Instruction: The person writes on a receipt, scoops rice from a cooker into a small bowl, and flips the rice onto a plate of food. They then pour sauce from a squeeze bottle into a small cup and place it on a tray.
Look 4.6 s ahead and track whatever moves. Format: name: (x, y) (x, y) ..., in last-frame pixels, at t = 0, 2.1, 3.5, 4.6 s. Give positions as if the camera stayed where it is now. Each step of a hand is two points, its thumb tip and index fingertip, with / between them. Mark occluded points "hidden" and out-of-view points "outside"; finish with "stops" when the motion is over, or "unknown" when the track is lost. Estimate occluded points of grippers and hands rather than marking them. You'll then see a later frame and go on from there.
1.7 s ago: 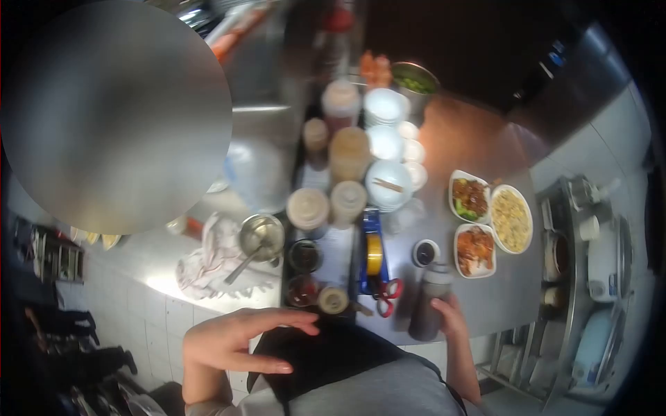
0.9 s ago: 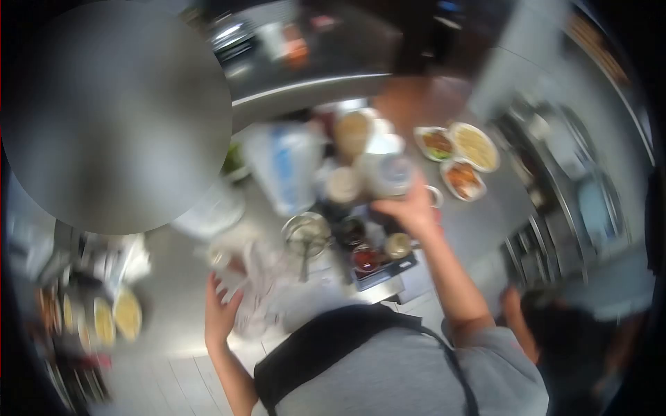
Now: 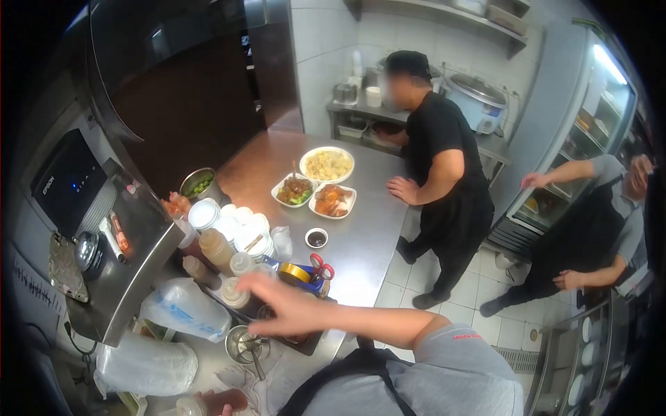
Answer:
small squeeze bottle of red-brown sauce: (213, 404) (348, 225) (334, 216) (281, 299)
left hand: (227, 405)/(207, 394) (178, 235)/(160, 227) (178, 239)/(175, 230) outside
right hand: (257, 331)/(240, 288) (357, 235)/(350, 225) (336, 229)/(329, 211) (293, 286)/(288, 260)

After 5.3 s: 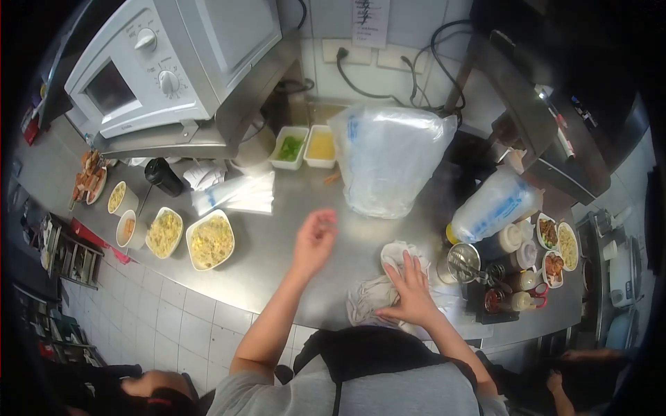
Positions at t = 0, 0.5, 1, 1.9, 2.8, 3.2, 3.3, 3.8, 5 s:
white cleaning cloth: (387, 288) (393, 249) (437, 311) (413, 290) (427, 301) (421, 292) stops
paper receipt: hidden hidden hidden hidden (316, 18) (309, 266) (306, 265) (303, 264) (315, 263)
left hand: (329, 232)/(329, 215) (329, 267)/(333, 258) (362, 272)/(366, 265) (409, 181)/(421, 168) (418, 76)/(392, 27) (326, 290)/(314, 269) (324, 287)/(309, 269) (316, 288)/(304, 269) (315, 287)/(305, 267)
right hand: (383, 304)/(390, 274) (391, 282)/(388, 258) (441, 331)/(444, 312) (414, 310)/(418, 285) (479, 339)/(479, 312) (589, 264)/(587, 252) (602, 212)/(599, 201) (575, 135)/(567, 127) (558, 287)/(549, 276)

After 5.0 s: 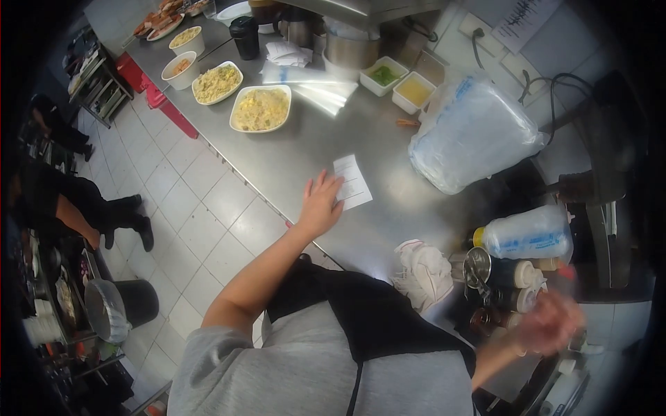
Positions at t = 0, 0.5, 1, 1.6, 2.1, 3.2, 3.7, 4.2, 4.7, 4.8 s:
red pen: (565, 286) (365, 215) (367, 216) (361, 208) hidden (389, 207) (379, 205) (369, 214) (372, 212) (365, 213)
right hand: (565, 326)/(564, 310) (366, 218)/(365, 215) (365, 214)/(365, 211) (358, 209)/(360, 206) (358, 212)/(358, 208) (380, 224)/(386, 207) (385, 210)/(378, 204) (369, 212)/(362, 204) stops

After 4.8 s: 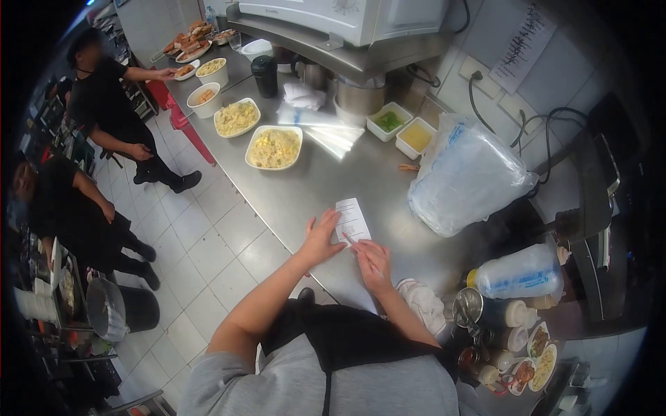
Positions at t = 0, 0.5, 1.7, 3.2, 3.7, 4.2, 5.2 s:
red pen: (360, 252) (400, 249) (379, 244) (417, 261) hidden hidden hidden
right hand: (363, 253)/(358, 248) (397, 255)/(398, 249) (375, 243)/(377, 236) (408, 277)/(414, 263) (404, 267)/(418, 250) (209, 211)/(207, 202) (202, 115)/(211, 119)

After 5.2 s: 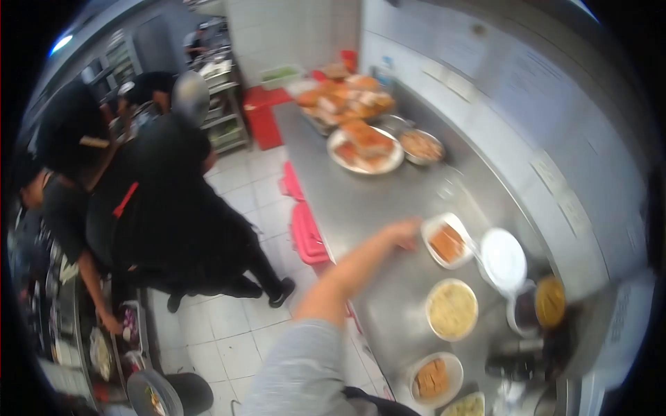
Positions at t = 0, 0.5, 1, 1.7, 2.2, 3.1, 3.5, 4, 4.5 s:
square white dish of sliced pork: (447, 241) (413, 243) (304, 406) outside hidden hidden hidden hidden hidden
left hand: (421, 223)/(420, 226) (392, 250)/(392, 252) (274, 406)/(280, 400) outside outside unknown
right hand: (423, 402)/(425, 394) (419, 379)/(420, 370) outside/(399, 411) outside unknown

